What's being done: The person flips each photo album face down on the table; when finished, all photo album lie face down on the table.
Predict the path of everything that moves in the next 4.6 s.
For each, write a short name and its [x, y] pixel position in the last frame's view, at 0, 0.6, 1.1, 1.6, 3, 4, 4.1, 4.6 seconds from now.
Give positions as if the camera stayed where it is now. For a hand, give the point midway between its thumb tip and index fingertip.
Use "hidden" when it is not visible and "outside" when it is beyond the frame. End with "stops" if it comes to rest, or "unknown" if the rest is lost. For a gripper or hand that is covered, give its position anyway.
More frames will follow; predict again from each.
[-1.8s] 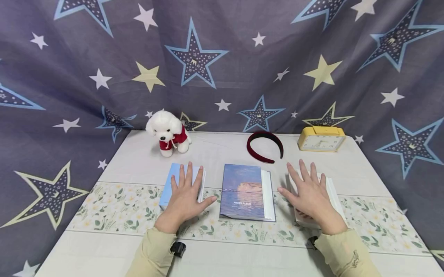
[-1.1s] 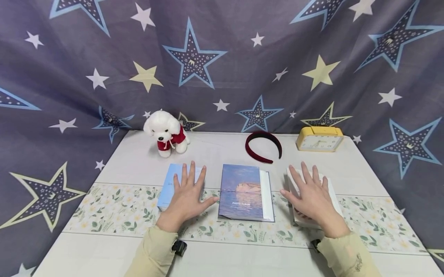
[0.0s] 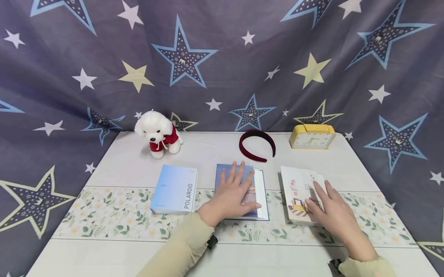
white illustrated photo album: [305, 195] [305, 195] [305, 195] [305, 195] [305, 195] [302, 193] [301, 192] [294, 189]
left hand: [252, 187] [283, 200] [296, 208] [296, 211] [293, 211] [291, 198] [291, 195] [290, 184]
right hand: [305, 191] [316, 199] [320, 200] [323, 195] [336, 193] [329, 190] [325, 188] [303, 191]

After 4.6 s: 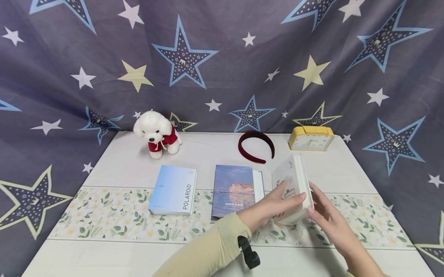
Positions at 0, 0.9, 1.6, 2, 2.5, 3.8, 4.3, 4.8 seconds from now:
white illustrated photo album: [293, 190] [287, 190] [298, 191] [302, 192] [305, 194] [300, 195] stops
left hand: [290, 186] [283, 187] [285, 184] [284, 196] [284, 200] [279, 203] [258, 196] [238, 197]
right hand: [302, 193] [286, 202] [304, 200] [311, 201] [316, 203] [309, 207] [284, 199] [260, 195]

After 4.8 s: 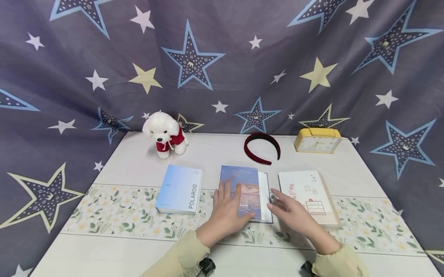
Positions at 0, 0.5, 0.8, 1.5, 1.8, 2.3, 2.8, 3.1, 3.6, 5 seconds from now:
dark blue seascape photo album: [244, 194] [244, 194] [244, 194] [244, 191] [243, 190] [239, 189] [235, 189] [234, 189] [231, 190] [240, 189]
left hand: [243, 198] [237, 199] [237, 199] [232, 194] [229, 191] [227, 185] [224, 178] [226, 180] [223, 183] [219, 189]
right hand: [265, 195] [261, 192] [265, 188] [271, 182] [266, 184] [253, 186] [239, 195] [233, 202] [229, 211] [251, 198]

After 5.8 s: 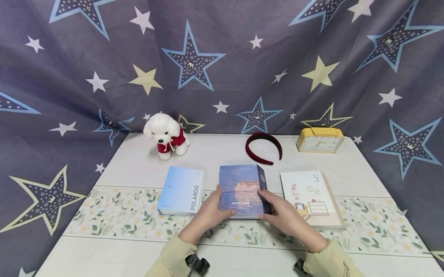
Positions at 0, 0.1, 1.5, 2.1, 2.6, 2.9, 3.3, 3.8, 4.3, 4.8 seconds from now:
left hand: [222, 196] [222, 196] [194, 183] [177, 188] [178, 189] [178, 189] [179, 189] stops
right hand: [254, 201] [254, 202] [228, 199] [205, 199] [195, 202] [193, 200] [197, 197] [201, 192] [202, 191] [204, 189]

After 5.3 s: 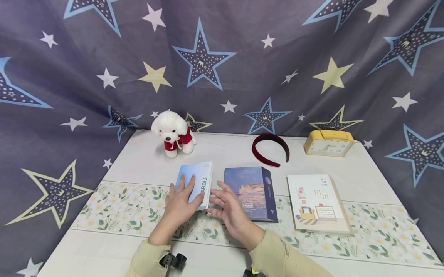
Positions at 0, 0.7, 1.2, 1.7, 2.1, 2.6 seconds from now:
right hand: [213, 186] [205, 185] [197, 197] [198, 197] stops

